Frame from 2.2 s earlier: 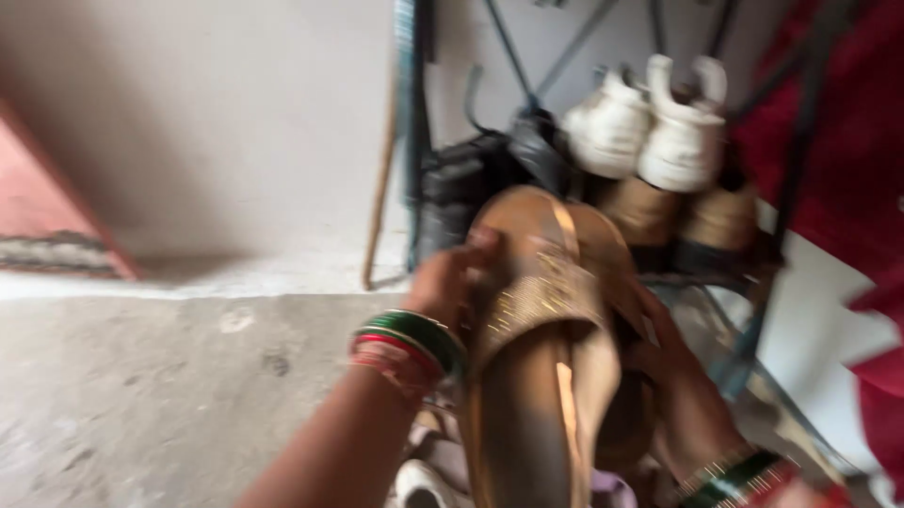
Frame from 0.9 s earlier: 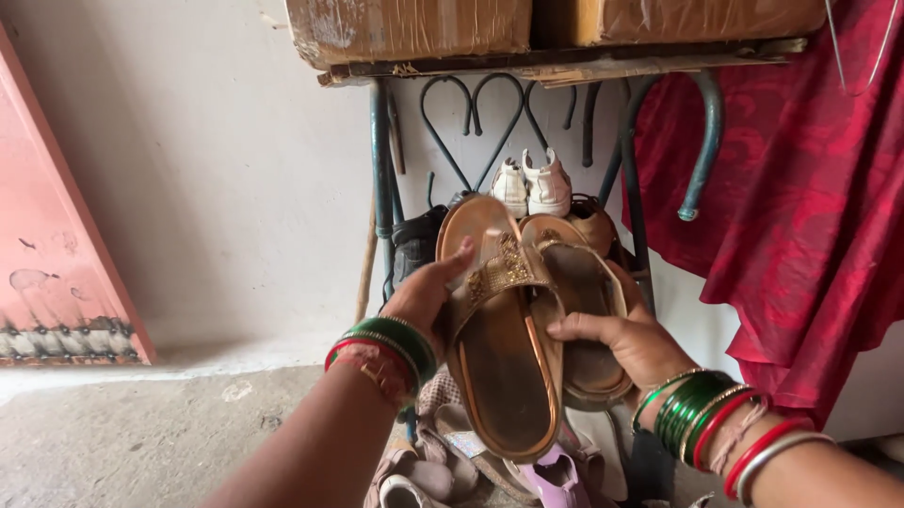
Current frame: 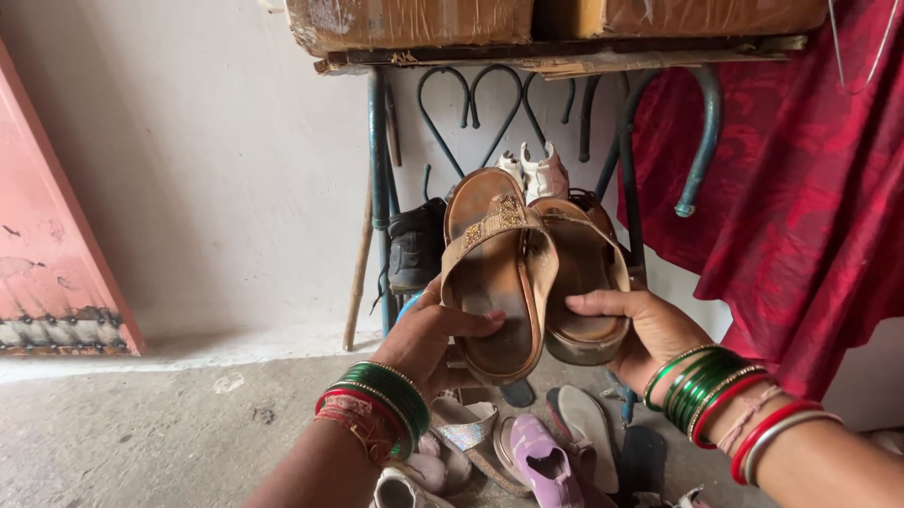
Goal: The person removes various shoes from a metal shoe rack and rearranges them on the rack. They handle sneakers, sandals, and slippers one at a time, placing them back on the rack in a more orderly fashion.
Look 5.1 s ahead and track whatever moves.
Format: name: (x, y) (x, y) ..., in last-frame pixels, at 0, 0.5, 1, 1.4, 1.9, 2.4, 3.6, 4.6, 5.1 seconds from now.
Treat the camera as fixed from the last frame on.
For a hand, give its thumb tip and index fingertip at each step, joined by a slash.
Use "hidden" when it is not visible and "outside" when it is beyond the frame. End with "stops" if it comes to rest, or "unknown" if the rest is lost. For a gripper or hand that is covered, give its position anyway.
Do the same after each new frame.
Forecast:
tan sandal with gold embellished strap: (492, 275) (465, 251) (483, 271) (485, 268) (477, 219) (451, 171) (425, 220) (433, 182) (419, 168)
tan sandal with gold embellished strap: (579, 282) (603, 265) (589, 253) (582, 256) (561, 209) (517, 160) (475, 210) (471, 189) (467, 165)
left hand: (500, 311)/(480, 270) (473, 282)/(460, 270) (487, 305)/(477, 272) (505, 329)/(470, 282) (490, 266)/(472, 233) (457, 185)/(458, 192) (433, 237)/(424, 242) (453, 195)/(423, 180) (473, 211)/(441, 182)
right hand: (580, 299)/(573, 274) (624, 283)/(618, 266) (609, 285)/(606, 263) (593, 318)/(598, 254) (572, 256)/(573, 214) (529, 166)/(526, 164) (475, 210)/(485, 232) (480, 193)/(494, 181) (485, 210)/(494, 186)

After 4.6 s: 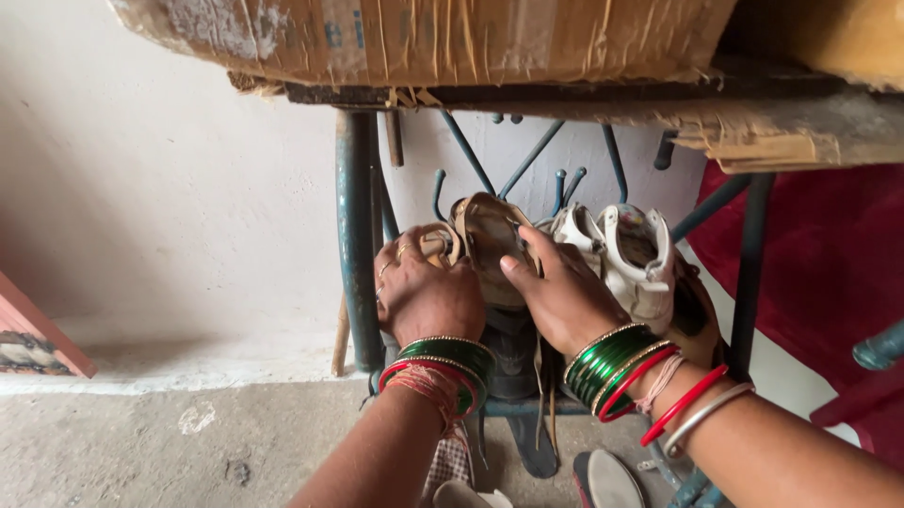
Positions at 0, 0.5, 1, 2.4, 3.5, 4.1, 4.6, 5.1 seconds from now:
tan sandal with gold embellished strap: (434, 247) (408, 230) (415, 238) stops
tan sandal with gold embellished strap: (492, 247) (487, 208) stops
pink checkered slipper: (449, 463) (449, 463) (449, 463) (449, 463) (449, 463) (449, 463) (460, 453) outside
left hand: (465, 268)/(416, 233) (501, 316)/(448, 256) outside/(469, 440) outside (504, 501)/(476, 460) outside/(492, 499) outside (416, 502)/(412, 495)
right hand: (508, 262)/(527, 228) (520, 307)/(533, 255) outside/(535, 454) outside (510, 487)/(497, 448) (486, 420)/(484, 403) (468, 423)/(485, 402) (519, 457)/(527, 444)

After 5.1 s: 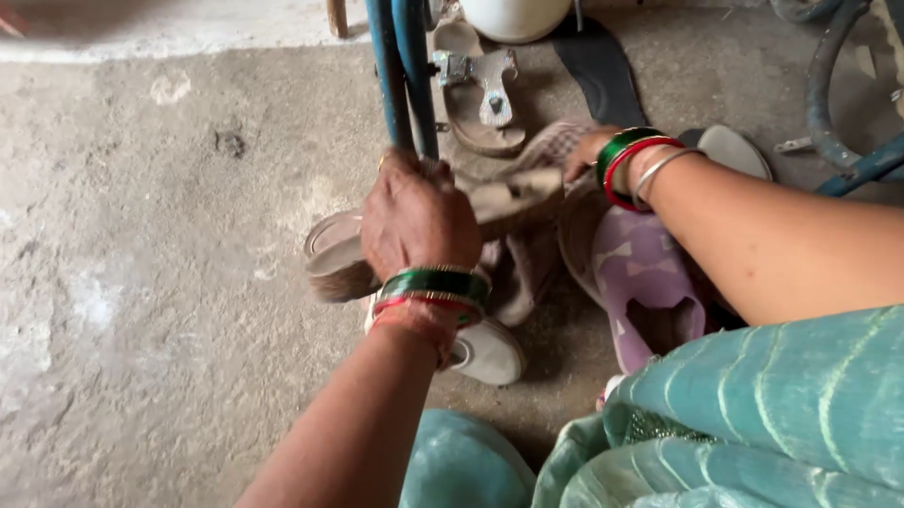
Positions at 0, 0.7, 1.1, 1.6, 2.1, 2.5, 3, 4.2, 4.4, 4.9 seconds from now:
cork-soled sandal with glittery strap: (459, 223) (462, 172) (465, 185) (464, 203) (491, 235) (446, 344) (417, 284) (417, 284) (417, 284) (454, 243)
cork-soled sandal with glittery strap: (475, 87) (475, 87) (474, 91) (590, 221) hidden hidden hidden outside (659, 448) (589, 339)
pink checkered slipper: (534, 226) (518, 246) stops
left hand: (429, 180)/(424, 174) (456, 163)/(428, 181) (450, 177)/(420, 198) (433, 180)/(401, 197) (408, 189)/(384, 141) (490, 187)/(517, 156) (577, 352)/(565, 260) (530, 251)/(499, 243) (515, 254)/(488, 230) (448, 260)/(461, 197)
right hand: (570, 183)/(581, 172) (509, 114)/(493, 119) (528, 125)/(516, 124) (573, 156)/(572, 145) (693, 158)/(683, 149) (831, 228)/(878, 225) (810, 251)/(903, 262) (643, 321)/(640, 271) (599, 316)/(617, 256) (568, 307)/(601, 252)

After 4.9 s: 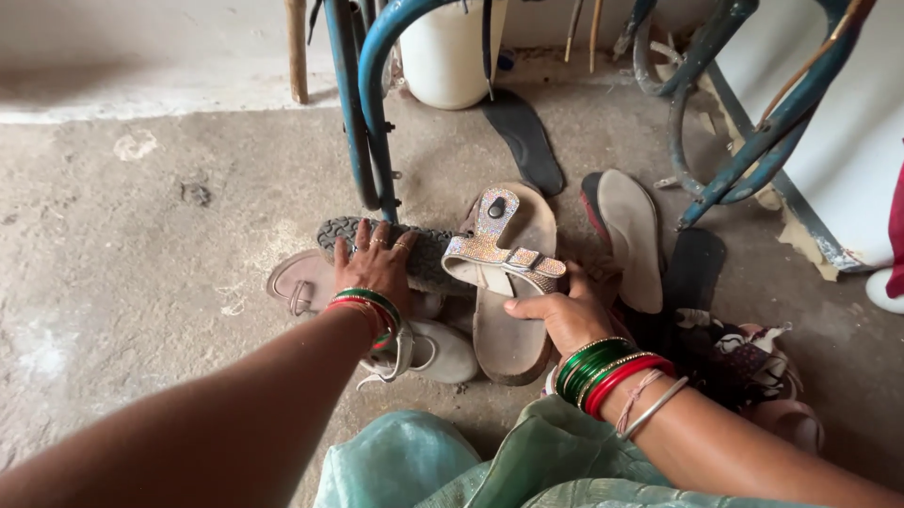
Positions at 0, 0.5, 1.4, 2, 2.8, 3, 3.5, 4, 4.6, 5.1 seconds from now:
cork-soled sandal with glittery strap: (407, 251) (421, 284) (528, 226) hidden outside outside outside outside outside outside
cork-soled sandal with glittery strap: (511, 282) (518, 282) (739, 176) hidden outside outside outside outside outside outside
left hand: (404, 279)/(414, 222) (388, 321)/(406, 248) (468, 196)/(492, 214) unknown
right hand: (511, 306)/(537, 260) (518, 306)/(537, 259) (753, 187)/(722, 171) unknown

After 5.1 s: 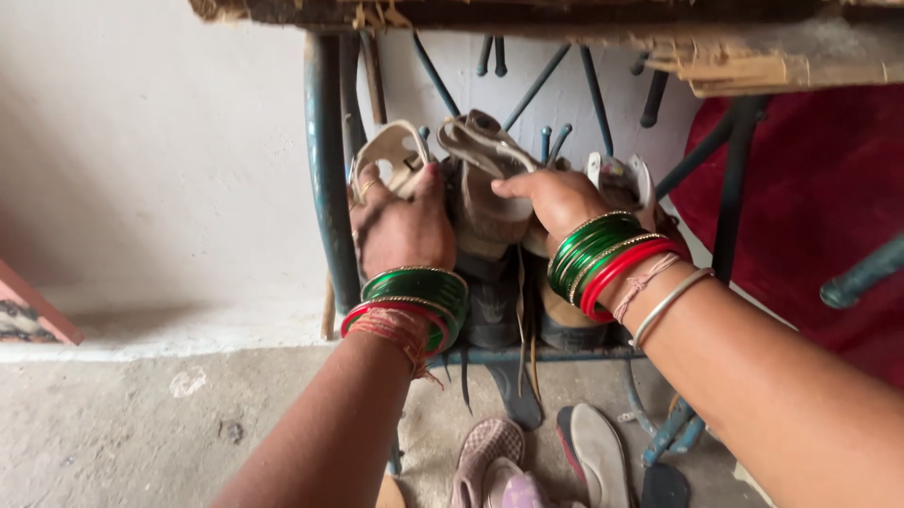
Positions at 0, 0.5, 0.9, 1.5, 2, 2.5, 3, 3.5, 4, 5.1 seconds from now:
left hand: (433, 166)/(363, 164) (507, 275)/(416, 224) (517, 422)/(450, 363) (529, 503)/(467, 433) (519, 507)/(491, 453) outside/(444, 487) outside/(456, 486) outside/(471, 498) outside outside/(401, 501)
right hand: (500, 177)/(512, 181) (517, 254)/(537, 210) (532, 401)/(514, 346) (545, 479)/(515, 426) outside/(503, 478) outside/(484, 486) outside/(494, 502) outside outside (532, 506)/(537, 472)

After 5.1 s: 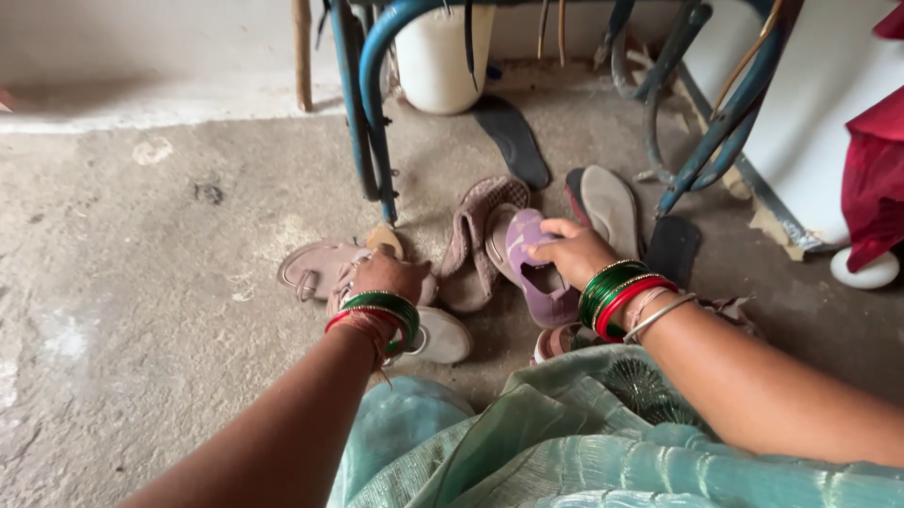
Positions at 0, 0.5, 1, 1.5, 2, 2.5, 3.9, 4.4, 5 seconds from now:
dusty pink sandal with bow: (339, 274) (364, 272) (366, 259) (436, 172) outside outside outside outside outside
dusty pink sandal with bow: hidden (599, 279) (586, 257) (648, 124) outside outside outside outside outside
left hand: (429, 263)/(394, 256) (387, 283)/(347, 273) (406, 277)/(369, 261) (461, 137)/(418, 131) outside outside outside outside outside
right hand: (533, 251)/(539, 230) (580, 249)/(612, 246) (567, 261)/(573, 256) (680, 103)/(670, 88) outside outside outside outside outside

